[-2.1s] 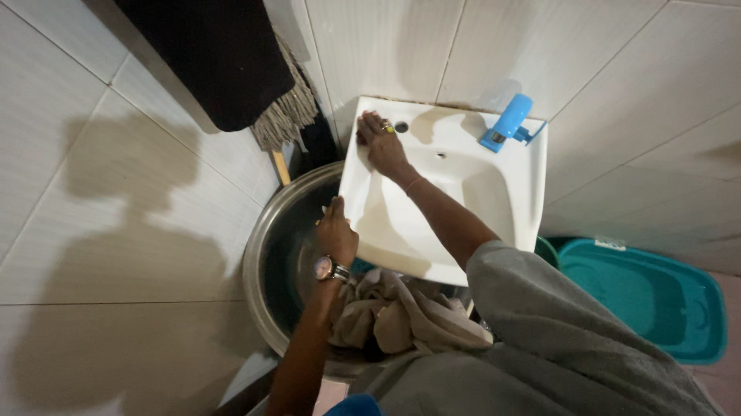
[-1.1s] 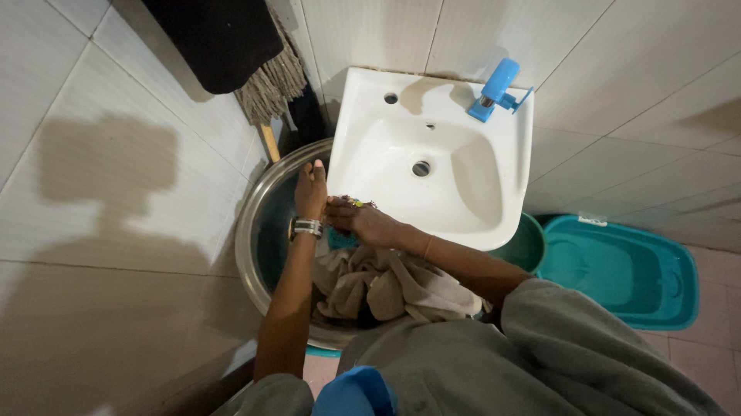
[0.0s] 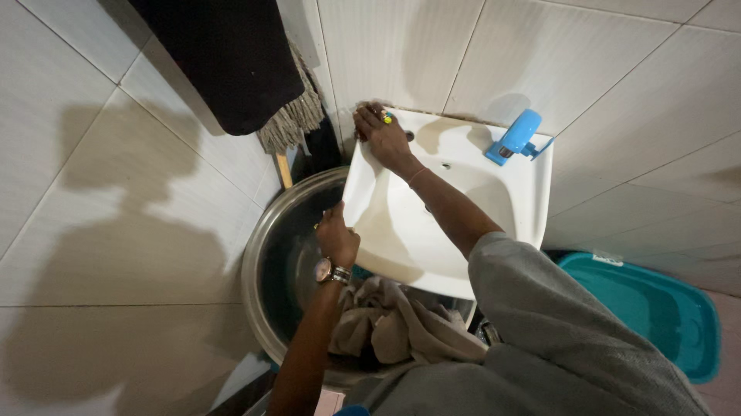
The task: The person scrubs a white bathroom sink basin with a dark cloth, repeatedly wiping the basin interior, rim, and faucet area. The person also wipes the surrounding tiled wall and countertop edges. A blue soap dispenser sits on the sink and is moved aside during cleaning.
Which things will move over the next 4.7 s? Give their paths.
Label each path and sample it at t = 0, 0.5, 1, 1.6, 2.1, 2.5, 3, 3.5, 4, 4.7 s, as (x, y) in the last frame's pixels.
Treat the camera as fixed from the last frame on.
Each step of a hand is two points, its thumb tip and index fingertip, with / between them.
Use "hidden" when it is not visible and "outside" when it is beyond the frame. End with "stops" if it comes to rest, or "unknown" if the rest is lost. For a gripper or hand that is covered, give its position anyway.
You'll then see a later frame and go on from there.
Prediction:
dark maroon scrubbing cloth: (364, 121) (409, 129) (401, 125) (364, 153) (351, 237) (385, 195) (388, 116) (450, 130) (426, 136) (477, 134)
left hand: (347, 230)/(342, 202) (350, 230)/(344, 203) (346, 229)/(342, 205) (346, 228)/(345, 204) (331, 211)/(330, 202) (355, 211)/(355, 187) (356, 209)/(356, 182) stops
right hand: (362, 133)/(356, 114) (415, 137)/(404, 120) (406, 129)/(402, 110) (365, 166)/(355, 153) (353, 258)/(338, 236) (390, 206)/(380, 201) (394, 147)/(378, 123) (451, 166)/(441, 139) (411, 163)/(415, 139) (456, 164)/(466, 140)

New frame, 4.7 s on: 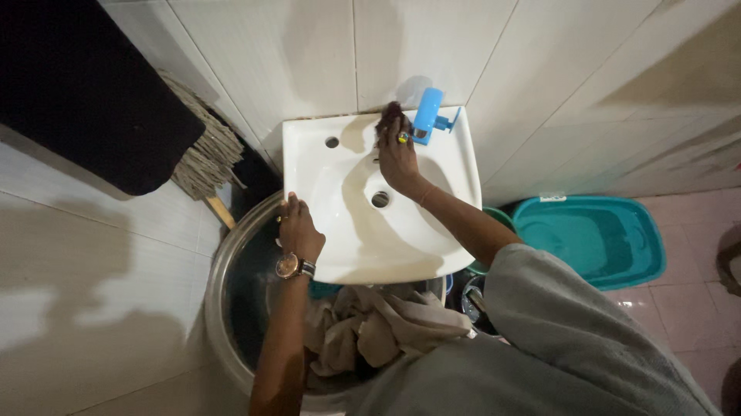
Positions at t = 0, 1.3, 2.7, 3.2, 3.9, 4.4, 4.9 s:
dark maroon scrubbing cloth: (391, 119) (460, 141) (458, 141) (481, 220) (469, 148) (478, 235) (409, 268)
left hand: (309, 228)/(300, 203) (393, 189)/(388, 159) (414, 185)/(413, 146) (416, 185)/(413, 146) (418, 194)/(415, 151) (375, 221)/(381, 191) (318, 255)/(324, 224)
right hand: (383, 153)/(383, 127) (469, 147)/(463, 134) (462, 141)/(464, 139) (481, 226)/(495, 218) (473, 157)/(473, 138) (485, 243)/(483, 226) (413, 295)/(404, 268)

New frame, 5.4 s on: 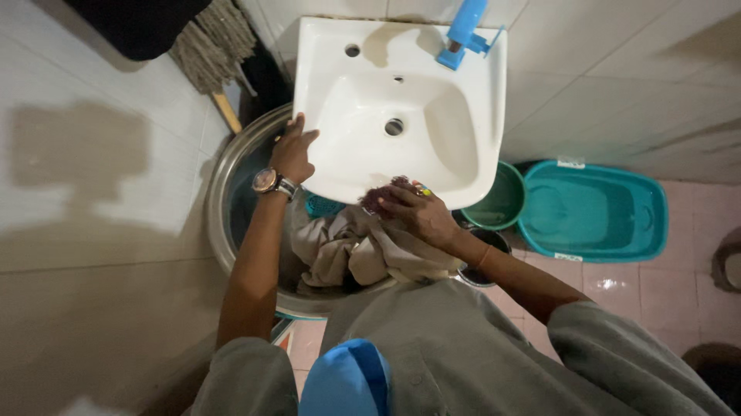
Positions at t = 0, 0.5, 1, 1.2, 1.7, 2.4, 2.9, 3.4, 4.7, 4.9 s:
dark maroon scrubbing cloth: (386, 199) (323, 183) (349, 190) (398, 196) (374, 190) (305, 108) (306, 114) (323, 168) (323, 158) (326, 115)
left hand: (305, 161)/(316, 133) (312, 145)/(312, 130) (307, 153)/(309, 129) (307, 154)/(311, 127) (306, 129)/(300, 106) (291, 121)/(279, 111) (289, 119)/(279, 110) (294, 120)/(288, 110) (305, 119)/(298, 114) (305, 121)/(296, 114)
right hand: (391, 220)/(378, 200) (322, 202)/(306, 184) (356, 206)/(338, 189) (407, 226)/(393, 197) (381, 210)/(364, 190) (310, 127)/(298, 100) (303, 138)/(296, 108) (334, 173)/(328, 162) (318, 167)/(318, 150) (321, 119)/(326, 101)

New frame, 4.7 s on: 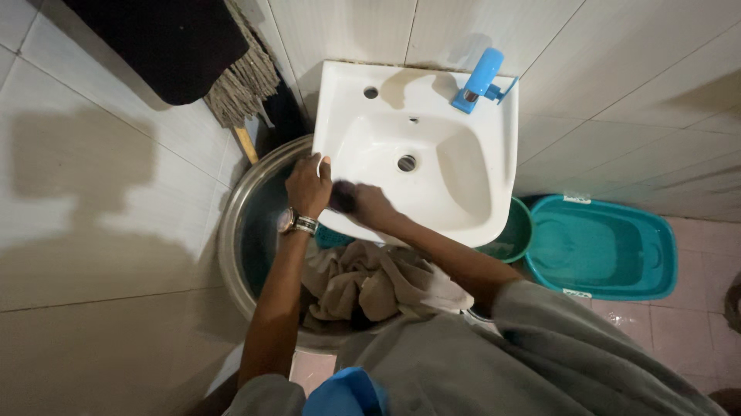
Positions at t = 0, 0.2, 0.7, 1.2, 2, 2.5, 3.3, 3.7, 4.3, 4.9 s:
dark maroon scrubbing cloth: (343, 196) (345, 155) (384, 125) (355, 184) (385, 172) (400, 207) (444, 150) (456, 199) (435, 147) (359, 124)
left hand: (326, 160)/(319, 154) (326, 161)/(317, 154) (325, 167)/(317, 158) (331, 168)/(323, 159) (335, 172)/(323, 164) (343, 187)/(323, 160) (330, 193)/(323, 158) (330, 194)/(323, 159) (329, 192)/(323, 159) (324, 196)/(321, 160)
right hand: (338, 205)/(338, 189) (341, 159)/(346, 142) (384, 134)/(389, 125) (347, 208)/(345, 197) (363, 207)/(364, 196) (393, 238)/(394, 211) (428, 189)/(453, 169) (432, 223)/(451, 225) (441, 156)/(444, 150) (366, 130)/(372, 120)

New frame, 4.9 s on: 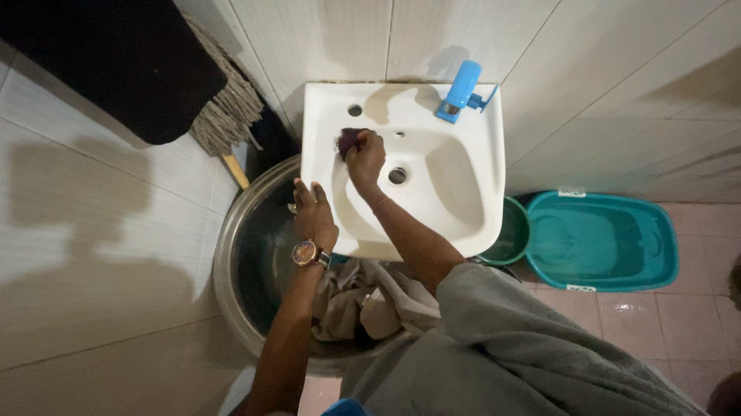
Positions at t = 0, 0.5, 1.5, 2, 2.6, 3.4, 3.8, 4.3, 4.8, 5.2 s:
dark maroon scrubbing cloth: (348, 142) (428, 141) (363, 202) (388, 166) (384, 207) (357, 216) (334, 187) (342, 190) (338, 131) (350, 133)
left hand: (318, 217)/(312, 182) (318, 214)/(313, 180) (323, 216)/(314, 180) (320, 212)/(315, 178) (325, 217)/(314, 183) (323, 212)/(316, 181) (322, 209)/(317, 183) (343, 208)/(331, 176) (334, 209)/(326, 177) (334, 217)/(327, 180)
right hand: (357, 147)/(361, 137) (433, 145)/(442, 142) (370, 226)/(365, 218) (371, 191)/(383, 164) (389, 223)/(384, 223) (367, 230)/(356, 223) (330, 189)/(335, 177) (338, 198)/(334, 179) (341, 147)/(329, 125) (351, 140)/(351, 120)

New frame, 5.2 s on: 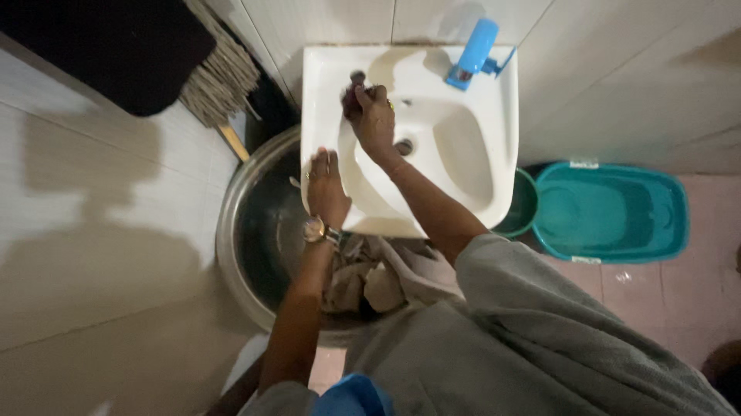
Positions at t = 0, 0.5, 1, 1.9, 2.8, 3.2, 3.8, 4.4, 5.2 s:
dark maroon scrubbing cloth: (354, 101) (350, 202) (367, 222) (449, 219) (429, 218) (486, 194) (457, 184) (424, 189) (402, 149)
left hand: (337, 190)/(330, 151) (332, 186)/(330, 149) (328, 181)/(332, 152) (333, 179)/(338, 154) (351, 187)/(342, 155) (352, 189)/(343, 155) (344, 191)/(341, 159) (341, 190)/(340, 159) (338, 193)/(338, 158)
right hand: (355, 108)/(354, 86) (354, 229)/(338, 216) (382, 249)/(368, 243) (465, 250)/(454, 244) (439, 252)/(440, 244) (492, 216)/(488, 212) (440, 211)/(444, 205) (429, 203)/(426, 201) (412, 177)/(401, 159)

